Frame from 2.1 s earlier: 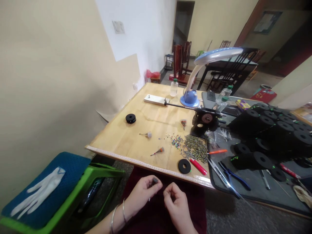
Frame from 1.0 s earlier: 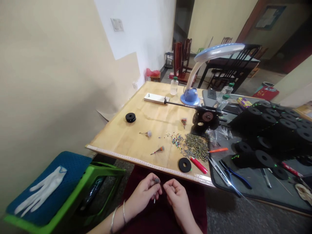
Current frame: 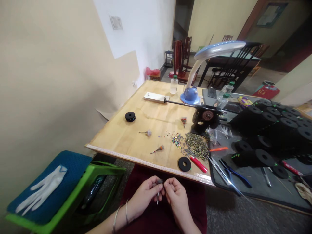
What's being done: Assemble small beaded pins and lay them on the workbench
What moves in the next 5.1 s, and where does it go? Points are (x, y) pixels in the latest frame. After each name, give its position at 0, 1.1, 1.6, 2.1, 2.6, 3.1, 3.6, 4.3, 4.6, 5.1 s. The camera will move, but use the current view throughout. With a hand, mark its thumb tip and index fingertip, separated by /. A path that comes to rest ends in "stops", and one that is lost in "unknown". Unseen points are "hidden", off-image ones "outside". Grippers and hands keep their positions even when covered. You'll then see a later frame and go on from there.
gray-headed pin bundle with white stem: (159, 185) (158, 183) (158, 183) (159, 184) (159, 183) (158, 181) (159, 183) (158, 183) (157, 185) (154, 178)
left hand: (165, 184)/(162, 188) (164, 183)/(159, 186) (164, 183)/(159, 187) (163, 185)/(160, 191) (165, 181)/(161, 186) (164, 179)/(161, 184) (166, 183)/(163, 187) (163, 188)/(161, 188) (164, 188)/(163, 189) (159, 176)/(162, 179)
right hand: (165, 181)/(165, 187) (162, 183)/(166, 192) (162, 183)/(165, 191) (163, 181)/(163, 186) (165, 180)/(165, 188) (163, 180)/(164, 186) (168, 177)/(168, 183) (166, 180)/(166, 186) (166, 179)/(165, 186) (161, 193)/(163, 197)

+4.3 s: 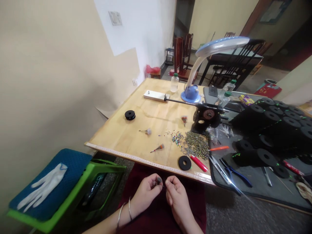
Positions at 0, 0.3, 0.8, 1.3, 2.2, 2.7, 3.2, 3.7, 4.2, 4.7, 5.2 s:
gray-headed pin bundle with white stem: (158, 182) (157, 184) (154, 176) (146, 168) (153, 175) (148, 165) (141, 146) (137, 147) stops
left hand: (162, 187)/(161, 187) (164, 186)/(163, 188) (159, 175)/(162, 178) (151, 167)/(155, 167) (163, 177)/(161, 182) (154, 164)/(154, 170) (143, 146)/(145, 142) (177, 156)/(178, 156) (194, 146)/(193, 145) (191, 144)/(193, 147) (169, 170)/(167, 169)
right hand: (166, 179)/(166, 185) (166, 178)/(165, 184) (161, 192)/(163, 196) (165, 192)/(167, 195) (167, 178)/(164, 171) (161, 177)/(165, 183) (173, 174)/(173, 178) (182, 176)/(179, 178) (189, 180)/(185, 183) (190, 181)/(187, 184) (172, 179)/(169, 185)

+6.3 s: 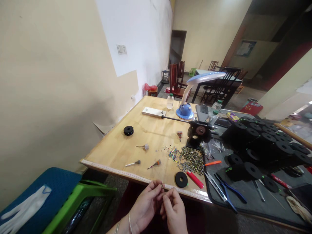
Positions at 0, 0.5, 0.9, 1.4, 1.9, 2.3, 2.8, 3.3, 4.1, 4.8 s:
small beaded wire pin: (163, 187) (163, 187) (163, 187) (163, 188) (159, 191) stops
left hand: (163, 185)/(160, 183) (163, 184)/(160, 183) (163, 185)/(160, 183) (163, 186)/(160, 184) (157, 191)/(155, 187) (156, 193)/(154, 190) (156, 193)/(155, 190) stops
right hand: (162, 192)/(164, 201) (163, 191)/(164, 201) (163, 191)/(164, 201) (163, 192)/(164, 200) (159, 194)/(160, 203) (154, 199)/(156, 208) stops

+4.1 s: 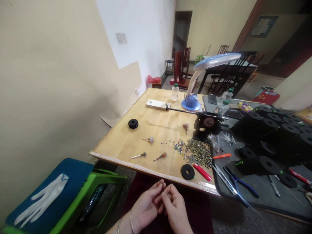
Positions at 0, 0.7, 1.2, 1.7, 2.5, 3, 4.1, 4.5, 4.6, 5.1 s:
small beaded wire pin: (163, 185) (163, 185) (164, 185) (165, 186) (163, 190) (162, 194) (173, 176) stops
left hand: (162, 185)/(163, 181) (164, 184)/(163, 182) (165, 184)/(163, 182) (165, 186)/(164, 182) (165, 183)/(164, 189) (163, 180)/(158, 187) (150, 164)/(149, 171) (157, 179)/(157, 187) (158, 184)/(161, 190) (160, 184)/(160, 192)
right hand: (160, 189)/(163, 200) (161, 189)/(163, 199) (162, 188)/(164, 197) (164, 186)/(163, 194) (163, 190)/(164, 197) (163, 195)/(161, 202) (177, 176)/(173, 177) (174, 187)/(172, 174) (165, 195)/(162, 178) (158, 190)/(162, 197)

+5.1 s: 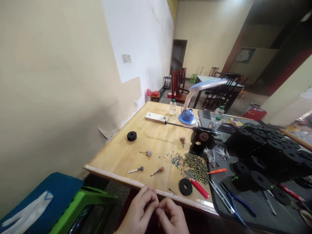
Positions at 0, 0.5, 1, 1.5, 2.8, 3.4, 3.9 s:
gray-headed pin bundle with white stem: (137, 170) (140, 171) (155, 211) (155, 211) (151, 207) (150, 207) (152, 209)
left hand: (158, 200)/(158, 210) (142, 173)/(143, 175) (160, 209)/(157, 214) (162, 209)/(156, 215) (158, 209)/(155, 212) (157, 209)/(155, 212) (157, 210)/(157, 215)
right hand: (155, 209)/(159, 217) (166, 198)/(167, 207) (162, 204)/(163, 212) (158, 206)/(161, 213) (157, 208)/(159, 219) (156, 208)/(159, 219) (157, 207)/(160, 217)

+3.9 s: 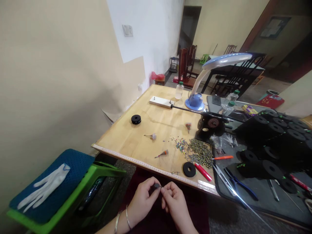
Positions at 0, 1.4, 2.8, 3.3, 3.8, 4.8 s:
gray-headed pin bundle with white stem: (156, 187) (157, 187) (153, 182) (152, 181) (150, 185) (156, 182)
left hand: (160, 187)/(160, 191) (163, 190)/(161, 193) (160, 182)/(160, 181) (164, 180)/(160, 186) (161, 183)/(159, 190) (162, 181)/(159, 184)
right hand: (161, 185)/(164, 193) (167, 182)/(167, 189) (169, 184)/(169, 189) (169, 186)/(169, 191) (162, 186)/(161, 173) (165, 181)/(164, 186)

